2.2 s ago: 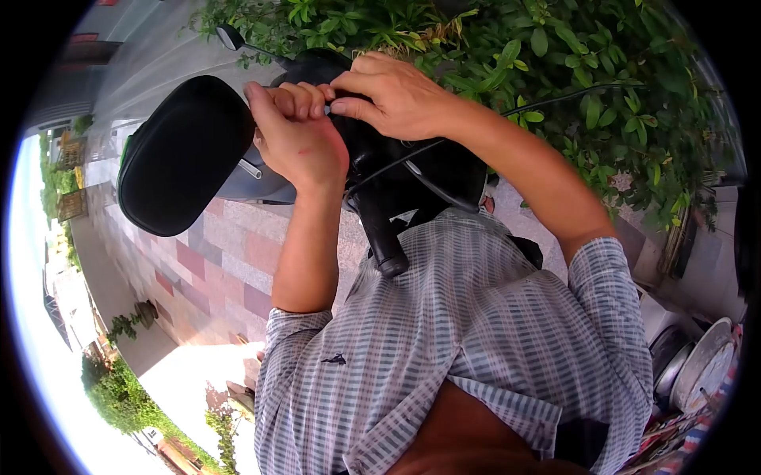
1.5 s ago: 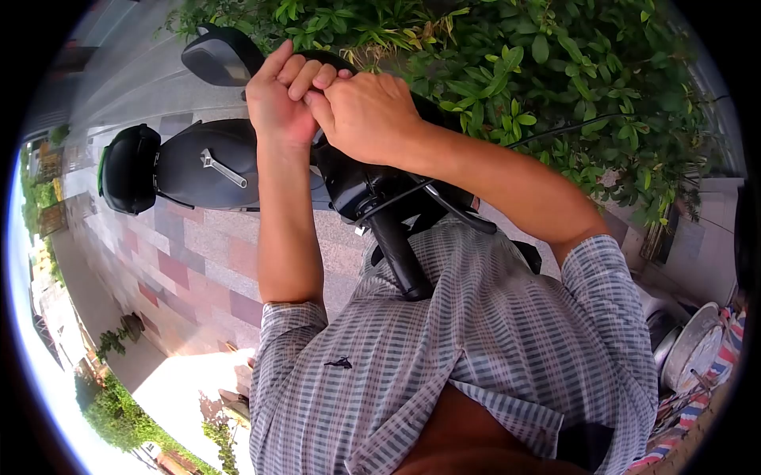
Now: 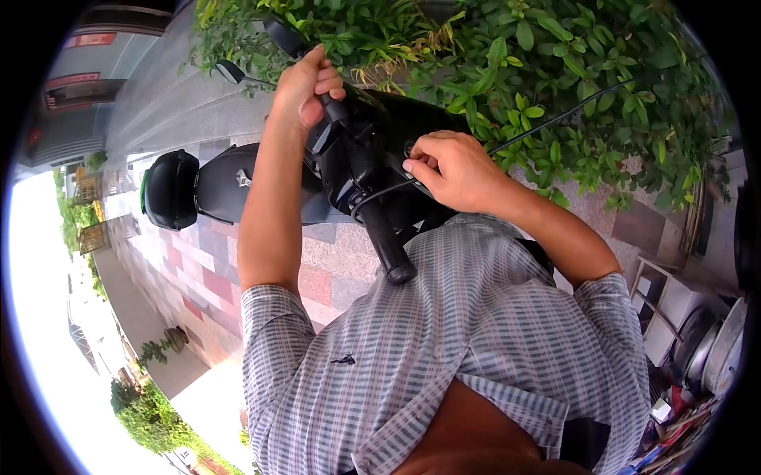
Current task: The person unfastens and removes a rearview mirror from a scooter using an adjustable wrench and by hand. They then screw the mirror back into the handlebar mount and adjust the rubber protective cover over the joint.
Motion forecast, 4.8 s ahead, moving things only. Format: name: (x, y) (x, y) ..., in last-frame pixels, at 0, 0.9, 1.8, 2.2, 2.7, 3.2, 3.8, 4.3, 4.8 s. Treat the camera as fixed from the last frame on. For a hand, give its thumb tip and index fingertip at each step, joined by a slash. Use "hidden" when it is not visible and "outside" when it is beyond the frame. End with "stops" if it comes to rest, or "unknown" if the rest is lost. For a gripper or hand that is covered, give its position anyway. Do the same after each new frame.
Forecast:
black rearview mirror with stem: (285, 37) (361, 58) (351, 98) (358, 95) (363, 95) (361, 98) (331, 36) (206, 199) (391, 28)
left hand: (321, 45)/(324, 62) (366, 92)/(360, 115) (352, 118)/(350, 128) (352, 116)/(354, 124) (356, 115)/(359, 124) (357, 87)/(345, 117) (350, 37)/(356, 50) (288, 149)/(285, 111) (369, 73)/(377, 73)
right hand: (410, 166)/(423, 166) (392, 150)/(399, 143) (358, 132)/(373, 132) (360, 133)/(365, 132) (357, 133)/(358, 131) (365, 137)/(360, 135) (405, 157)/(411, 139) (409, 163)/(416, 151) (423, 152)/(430, 140)

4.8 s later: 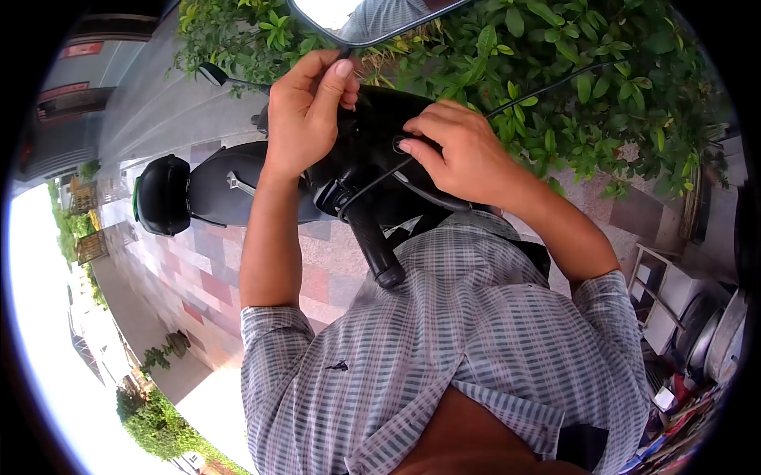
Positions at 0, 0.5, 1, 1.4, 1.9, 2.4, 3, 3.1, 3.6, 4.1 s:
black rearview mirror with stem: (366, 17) (341, 25) (325, 32) (321, 69) stops
left hand: (346, 66)/(356, 66) (338, 45)/(343, 52) (323, 50)/(329, 55) (269, 137)/(270, 134) (304, 223)/(305, 223) (312, 214)/(314, 214) (302, 208)/(307, 207) (298, 213)/(305, 212) (308, 234)/(313, 234) (288, 223)/(294, 223)
right hand: (409, 146)/(416, 134) (418, 171)/(420, 152) (446, 182)/(452, 159) (411, 149)/(406, 149) (342, 145)/(340, 142) (346, 145)/(349, 139) (450, 146)/(460, 153) (457, 150)/(470, 161) (492, 149)/(482, 137) (358, 135)/(356, 127)

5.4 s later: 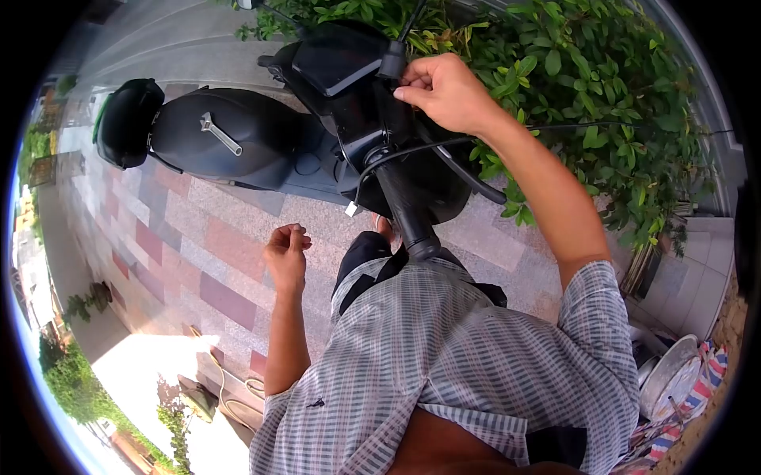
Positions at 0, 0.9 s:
left hand: (297, 227)/(300, 229) (228, 152)/(230, 156)
right hand: (397, 93)/(399, 92) (466, 106)/(460, 90)

